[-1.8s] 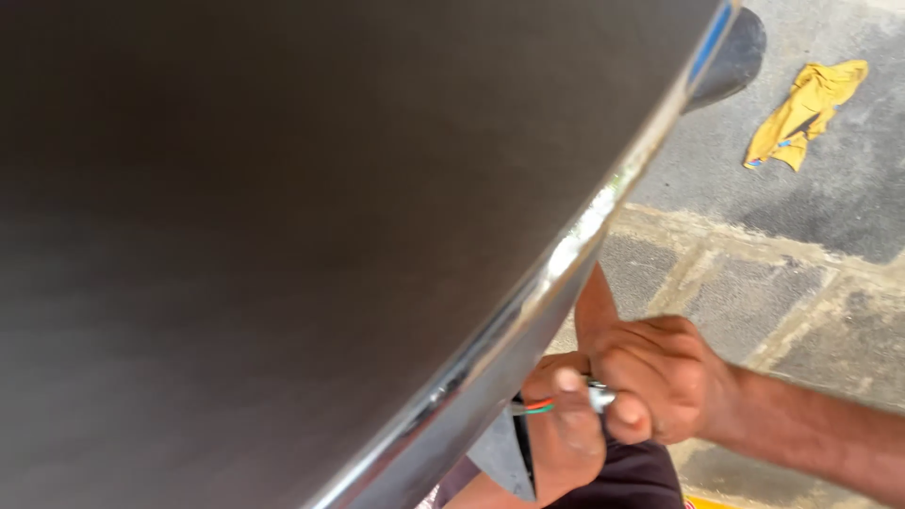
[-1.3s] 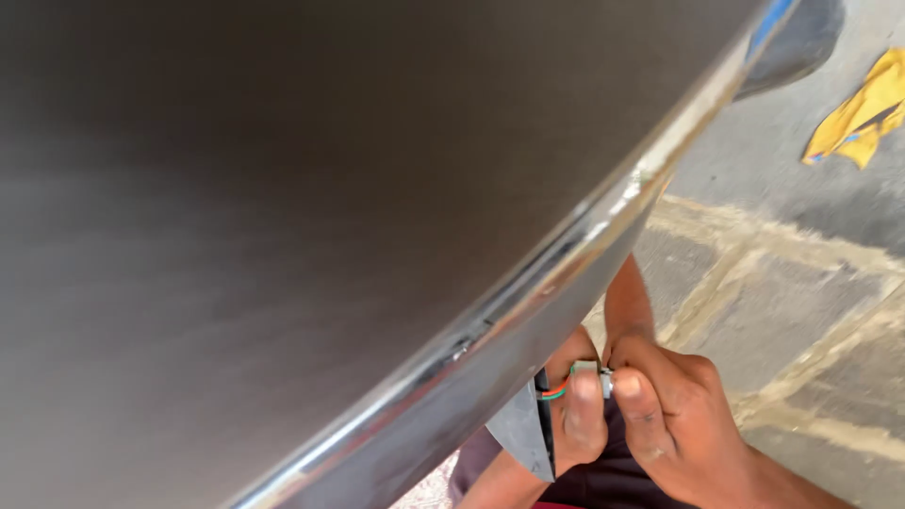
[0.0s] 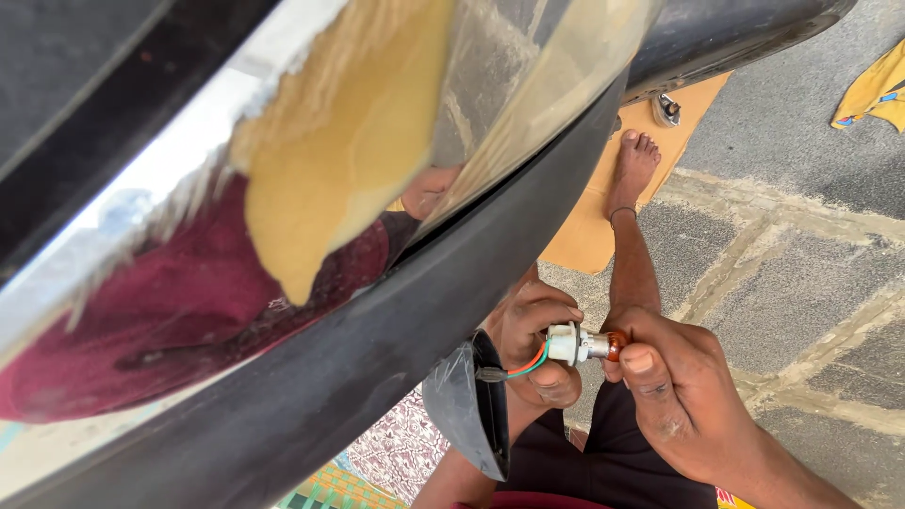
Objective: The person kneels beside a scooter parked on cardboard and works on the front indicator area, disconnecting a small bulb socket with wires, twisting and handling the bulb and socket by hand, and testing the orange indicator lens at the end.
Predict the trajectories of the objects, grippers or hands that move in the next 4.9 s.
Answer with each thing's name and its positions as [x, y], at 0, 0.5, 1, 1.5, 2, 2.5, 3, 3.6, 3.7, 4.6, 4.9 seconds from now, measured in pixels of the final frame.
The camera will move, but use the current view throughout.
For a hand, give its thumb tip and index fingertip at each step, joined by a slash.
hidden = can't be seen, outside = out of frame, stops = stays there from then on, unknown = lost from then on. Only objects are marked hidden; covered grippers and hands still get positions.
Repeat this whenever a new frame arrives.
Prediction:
white bulb socket with wires: [571, 344] [574, 354] [589, 379] [591, 374] [594, 356] [615, 360] [601, 381] [595, 378] [607, 383] [601, 370] [599, 364]
small orange indicator bulb: [615, 345] [618, 362] hidden hidden hidden hidden hidden [627, 400] [628, 393] [634, 368] [635, 362]
left hand: [553, 376]/[570, 311] [573, 366]/[566, 328] [571, 349]/[546, 337] [596, 388]/[548, 362] [594, 346]/[546, 335] [590, 408]/[555, 378] [600, 437]/[583, 379] [587, 402]/[593, 350] [572, 387]/[578, 352] unknown
right hand: [636, 351]/[615, 367] [635, 360]/[614, 371] [637, 361]/[637, 375] [623, 363]/[628, 375] [618, 344]/[627, 371] [636, 352]/[632, 375] [656, 381]/[623, 389] [627, 409]/[621, 376] [614, 406]/[618, 384] [653, 338]/[629, 355] [641, 322]/[638, 358]

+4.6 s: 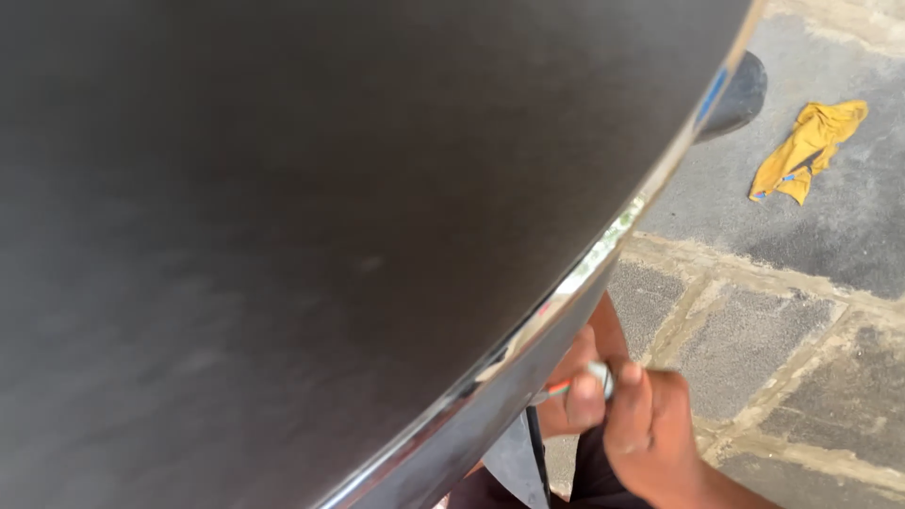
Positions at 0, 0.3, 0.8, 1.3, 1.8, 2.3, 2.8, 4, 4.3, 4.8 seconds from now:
white bulb socket with wires: [585, 411] [585, 406] [581, 412] [581, 416] [544, 367] [619, 304] stops
small orange indicator bulb: [612, 408] [612, 404] [608, 411] [608, 415] [563, 372] hidden hidden hidden hidden hidden
right hand: [626, 375]/[607, 394] [614, 366]/[614, 400] [615, 383]/[622, 454] [632, 374]/[635, 439] [686, 400]/[674, 417] [766, 371]/[759, 383] [671, 381]/[692, 392] [665, 388]/[686, 400] [639, 435]/[659, 449] [633, 425]/[649, 433]

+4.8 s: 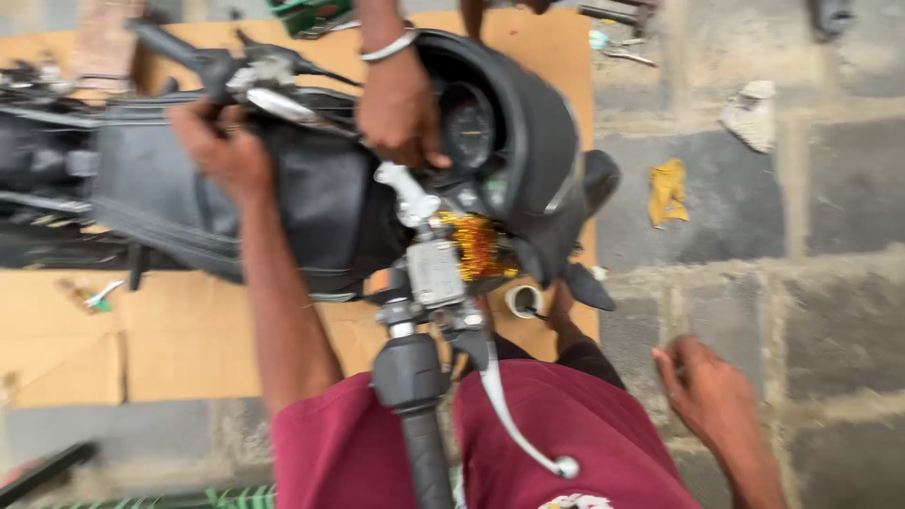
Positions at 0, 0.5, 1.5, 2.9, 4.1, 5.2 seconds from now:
small orange indicator bulb: hidden hidden hidden hidden [596, 260] [601, 278]
left hand: [237, 104]/[221, 103] [222, 135]/[192, 137] [208, 115]/[197, 105] [193, 114]/[179, 104] [378, 342]/[370, 339] [594, 286]/[597, 269]
right hand: [659, 354]/[676, 361] [599, 285]/[616, 280] [598, 305]/[608, 305] [597, 258]/[584, 253] [569, 276]/[589, 249] [589, 288]/[605, 262]

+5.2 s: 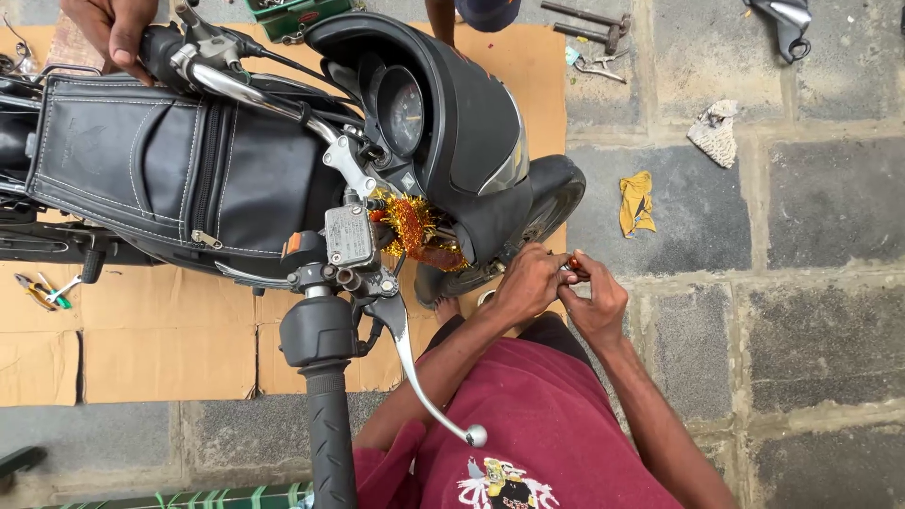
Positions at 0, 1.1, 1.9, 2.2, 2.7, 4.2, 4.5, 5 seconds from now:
left hand: [570, 273]/[573, 258] [564, 279]/[569, 266] [547, 279]/[566, 262] [563, 284]/[568, 268] [566, 263]/[548, 286] [557, 241]/[548, 266] [549, 239]/[540, 262] [555, 243]/[550, 252]
right hand: [565, 277]/[580, 250] [579, 280]/[580, 263] [575, 276]/[574, 270] [581, 269]/[580, 276] [583, 256]/[582, 287] [599, 245]/[573, 274] [587, 249]/[570, 277] [573, 248]/[566, 276]

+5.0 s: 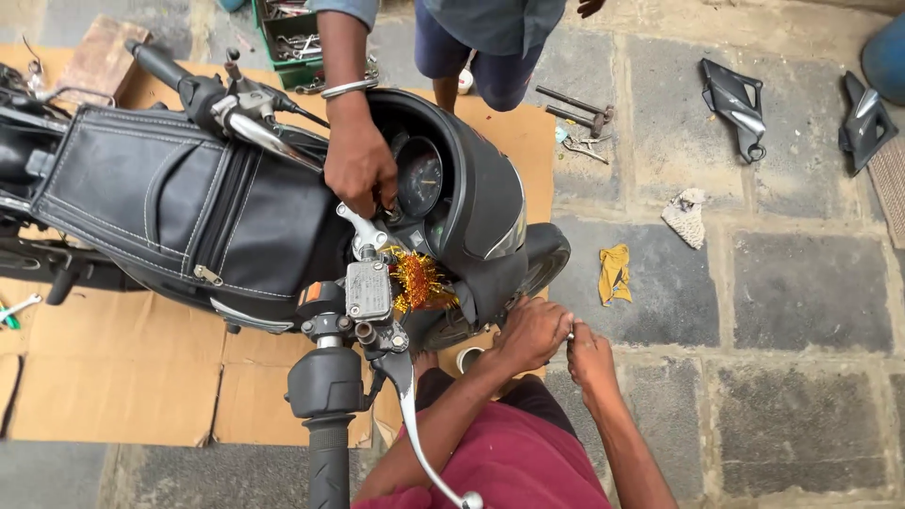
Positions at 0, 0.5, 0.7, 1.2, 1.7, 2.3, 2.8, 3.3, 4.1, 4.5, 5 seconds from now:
white bulb socket with wires: [570, 334] hidden hidden hidden hidden hidden hidden [490, 344] [513, 319] [522, 312] [527, 321]
left hand: [568, 313]/[560, 320] [566, 302]/[551, 330] [563, 308]/[552, 327] [559, 288]/[546, 318] [557, 293]/[544, 314] [548, 282]/[543, 315] [538, 326]/[524, 327] [465, 358]/[455, 353] [504, 315]/[508, 299] [509, 302]/[517, 315] [515, 316]/[534, 307]
right hand: [579, 318]/[570, 345] [578, 309]/[571, 338] [576, 314]/[575, 335] [568, 303]/[576, 320] [547, 286]/[547, 316] [559, 288]/[558, 304] [541, 285]/[532, 298] [500, 343]/[492, 334] [516, 293]/[515, 313] [523, 289]/[529, 317] [527, 316]/[546, 328]

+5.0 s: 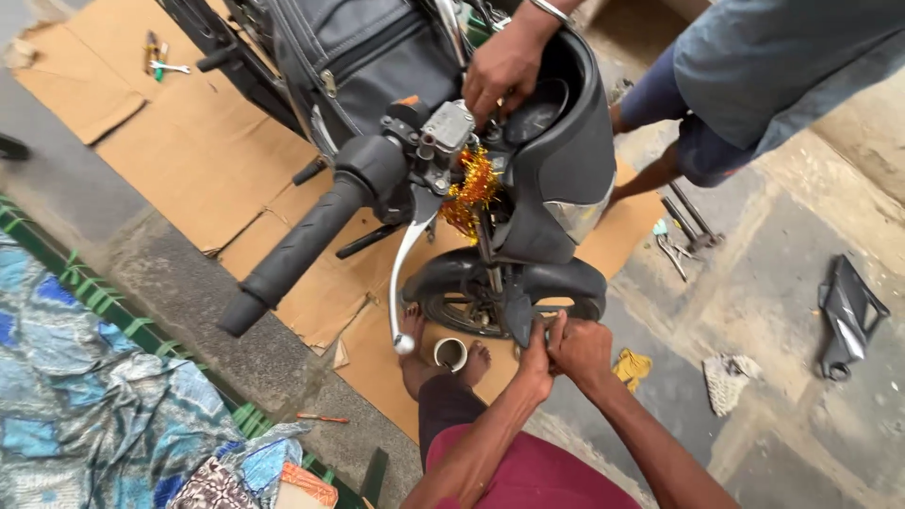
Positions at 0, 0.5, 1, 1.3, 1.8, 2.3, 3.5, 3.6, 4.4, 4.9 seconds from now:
white bulb socket with wires: [550, 330] [547, 341] [551, 341] [554, 341] [554, 344] [554, 340] [557, 345] [556, 354] hidden hidden
left hand: [541, 324]/[561, 330] [543, 322]/[551, 329] [540, 325]/[541, 324] [544, 327]/[543, 337] [545, 325]/[548, 335] [543, 325]/[549, 342] [548, 332]/[556, 332] [546, 334]/[555, 331] [541, 336]/[561, 350] [550, 343]/[560, 370]
right hand: [558, 319]/[564, 343] [552, 328]/[562, 338] [561, 319]/[561, 344] [574, 335]/[563, 348] [566, 333]/[565, 362] [584, 324]/[580, 336] [567, 329]/[563, 355] [564, 332]/[566, 354] [550, 322]/[561, 349] [548, 338]/[565, 351]

